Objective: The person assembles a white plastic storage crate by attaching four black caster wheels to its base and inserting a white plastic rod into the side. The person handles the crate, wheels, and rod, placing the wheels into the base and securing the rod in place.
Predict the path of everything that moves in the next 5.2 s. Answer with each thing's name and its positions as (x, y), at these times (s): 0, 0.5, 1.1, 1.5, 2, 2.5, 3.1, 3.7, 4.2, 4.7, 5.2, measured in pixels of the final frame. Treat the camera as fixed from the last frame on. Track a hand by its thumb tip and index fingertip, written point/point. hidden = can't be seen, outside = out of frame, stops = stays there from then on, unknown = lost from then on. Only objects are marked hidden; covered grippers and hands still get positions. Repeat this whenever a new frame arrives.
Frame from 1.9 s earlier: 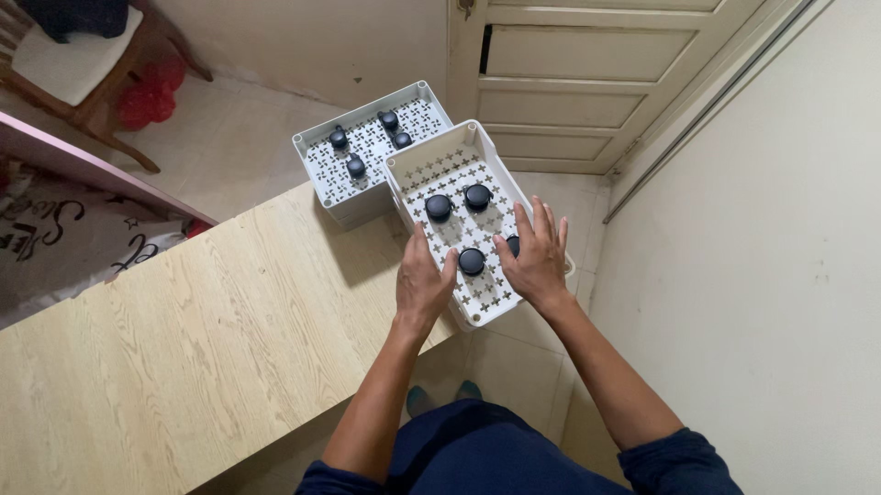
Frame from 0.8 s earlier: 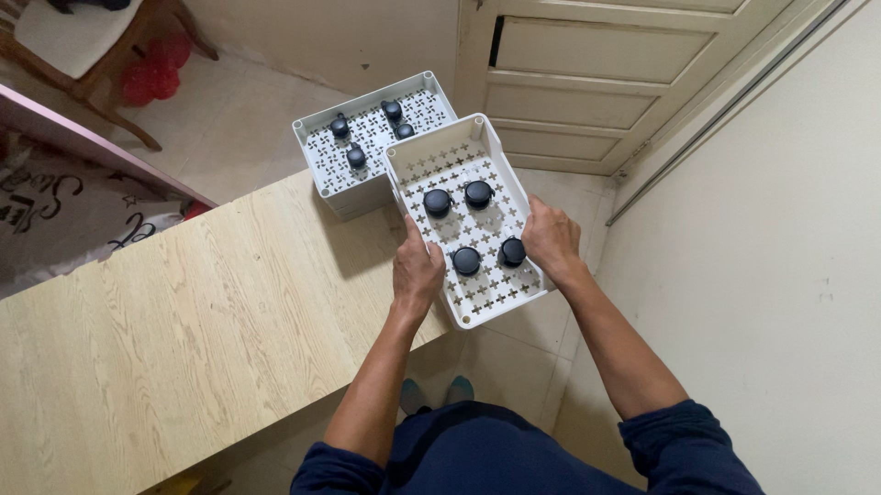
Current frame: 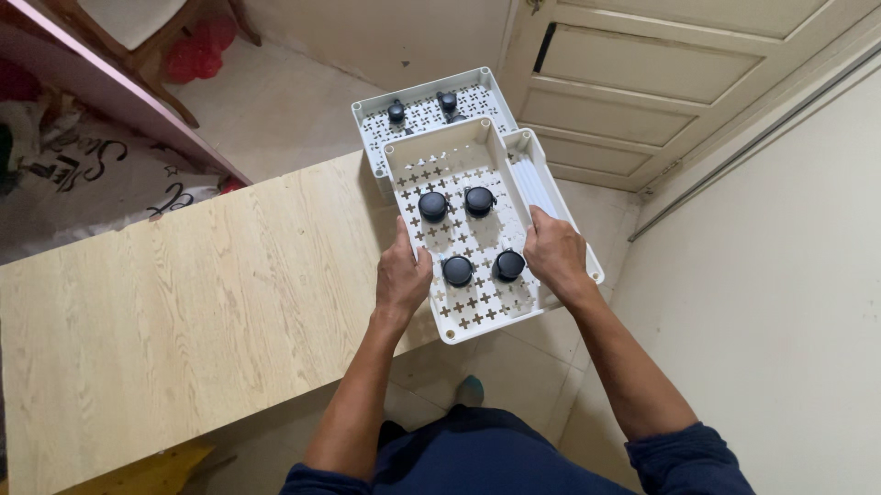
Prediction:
white perforated plastic crate: (464, 230) (392, 265) (309, 304) (267, 318) (223, 327) (221, 323) (212, 324) stops
black caster wheel: (509, 265) (413, 307) (309, 348) (260, 362) (209, 366) (206, 361) (195, 363) (195, 363) (198, 362) (205, 360) (192, 356)
black caster wheel: (457, 271) (370, 308) (277, 348) (233, 361) (191, 367) (191, 362) (197, 358) stops
black caster wheel: (479, 201) (397, 238) (306, 281) (263, 297) (221, 305) (221, 303) stops
black caster wheel: (432, 206) (351, 241) (261, 286) (221, 301) (180, 309) (183, 306) stops
left hand: (420, 247)/(398, 212) (333, 287)/(313, 252) (238, 333)/(222, 301) (193, 345)/(177, 313) (143, 352)/(129, 323) (145, 348)/(133, 322) (145, 361)/(118, 335) (160, 377)/(161, 358) (186, 373)/(193, 356) (199, 373)/(202, 354) (188, 370)/(193, 351)
right hand: (530, 228)/(532, 210) (438, 269)/(440, 249) (333, 314)/(339, 292) (283, 331)/(291, 309) (236, 337)/(246, 316) (229, 332)/(238, 312) (222, 339)/(234, 315) (209, 355)/(210, 334) (203, 371)/(206, 350) (207, 375)/(208, 349) (192, 370)/(193, 349)

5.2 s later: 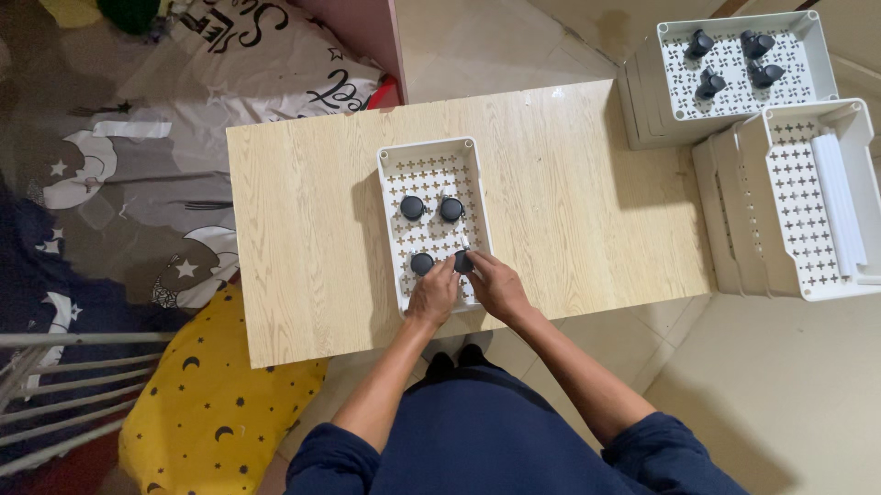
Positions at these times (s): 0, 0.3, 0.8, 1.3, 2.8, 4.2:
black caster wheel: (464, 261) (485, 251) (555, 232) (597, 218) (605, 214) (598, 221)
left hand: (457, 274)/(453, 256) (480, 268)/(477, 247) (558, 247)/(554, 228) (603, 230)/(598, 212) (587, 243)/(582, 227) (419, 279)/(412, 261)
right hand: (470, 275)/(469, 254) (493, 267)/(494, 242) (572, 246)/(574, 223) (619, 227)/(623, 205) (619, 231)/(623, 212) (430, 276)/(426, 254)

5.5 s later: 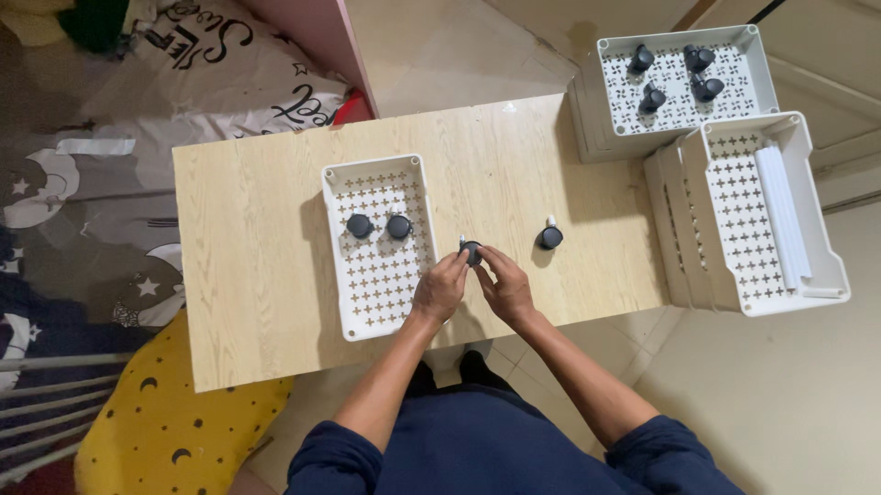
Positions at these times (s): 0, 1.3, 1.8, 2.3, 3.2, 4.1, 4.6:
black caster wheel: (471, 253) (494, 248) (517, 254) stops
black caster wheel: (399, 227) (399, 227) (399, 227) (399, 227) (395, 228) (482, 201) (536, 190)
left hand: (466, 268)/(467, 252) (497, 253)/(496, 239) (442, 259)/(438, 247) (391, 243)/(386, 230) (383, 233)/(383, 222) (477, 205)/(477, 194) (542, 192)/(539, 184)
right hand: (478, 268)/(480, 248) (524, 259)/(525, 236) (480, 255)/(479, 235) (412, 244)/(412, 222) (394, 236)/(393, 213) (488, 207)/(492, 184) (551, 193)/(553, 175)

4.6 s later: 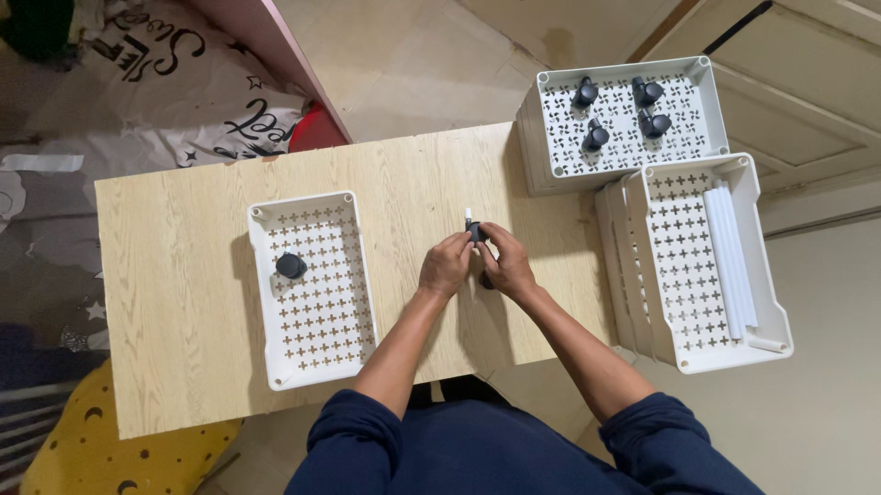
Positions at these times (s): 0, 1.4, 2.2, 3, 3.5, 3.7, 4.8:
black caster wheel: (290, 265) (290, 265) (290, 265) (292, 274) (297, 270) (302, 262) (431, 227)
left hand: (471, 242)/(469, 232) (468, 246)/(464, 233) (332, 284)/(331, 270) (271, 287)/(270, 272) (274, 282)/(273, 266) (279, 277)/(277, 260) (419, 234)/(418, 220)
right hand: (480, 243)/(483, 224) (493, 239)/(497, 217) (358, 279)/(356, 255) (284, 288)/(283, 266) (285, 285)/(284, 264) (286, 278)/(288, 251) (428, 238)/(434, 218)

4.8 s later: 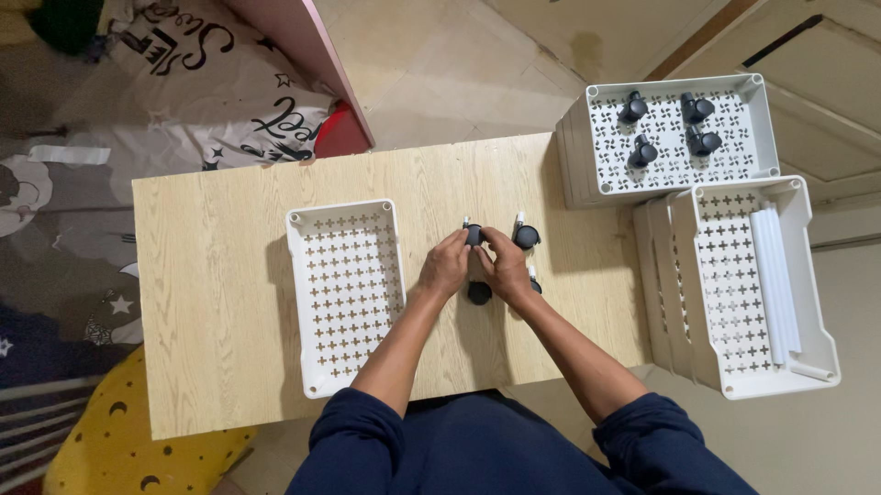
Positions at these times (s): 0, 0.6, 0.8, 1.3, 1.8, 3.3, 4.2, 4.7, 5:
white perforated plastic crate: (350, 298) (350, 298) (350, 298) (350, 298) (350, 298) (322, 227) (341, 247) (344, 264) (349, 273)
left hand: (467, 244)/(465, 229) (468, 245)/(467, 230) (465, 245)/(464, 231) (414, 274)/(410, 256) (318, 296)/(315, 279) (233, 257)/(238, 244) (267, 281)/(264, 249) (287, 299)/(272, 268) (296, 307)/(280, 280)
right hand: (477, 249)/(483, 229) (480, 249)/(488, 229) (481, 251)/(491, 230) (460, 270)/(465, 250) (386, 282)/(393, 262) (371, 248)/(372, 236) (385, 272)/(389, 235) (377, 283)/(390, 247) (376, 296)/(388, 262)

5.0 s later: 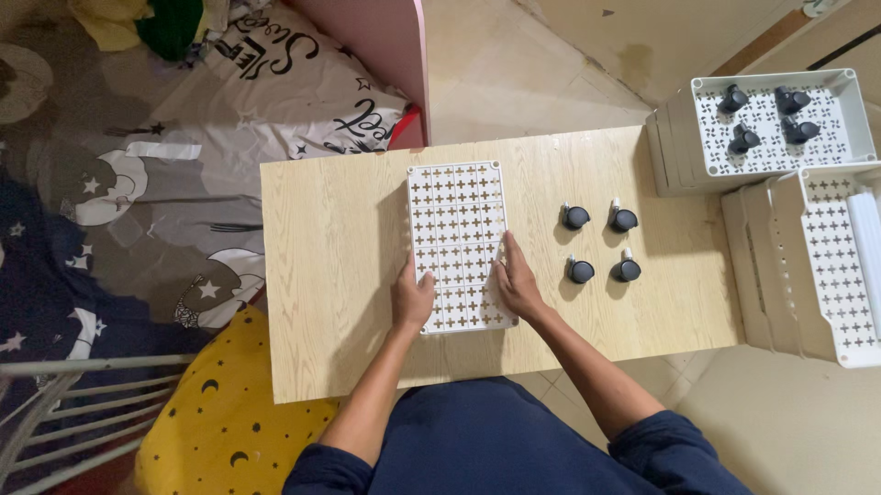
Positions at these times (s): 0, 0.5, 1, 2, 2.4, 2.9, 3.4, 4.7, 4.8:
black caster wheel: (581, 271) (581, 271) (581, 271) (581, 271) (581, 271) (582, 264) (577, 264) (452, 294) (446, 298)
left hand: (428, 272)/(409, 247) (435, 281)/(410, 255) (439, 281)/(412, 256) (467, 285)/(444, 254) (538, 282)/(531, 264) (597, 272)/(585, 258) (598, 271)/(588, 262) (450, 316)/(441, 294) (444, 320)/(436, 297)
right hand: (499, 264)/(510, 231) (498, 270)/(509, 239) (500, 271)/(510, 240) (515, 271)/(526, 243) (572, 266)/(575, 250) (619, 268)/(623, 250) (615, 268)/(613, 256) (464, 310)/(461, 301) (458, 314)/(456, 304)

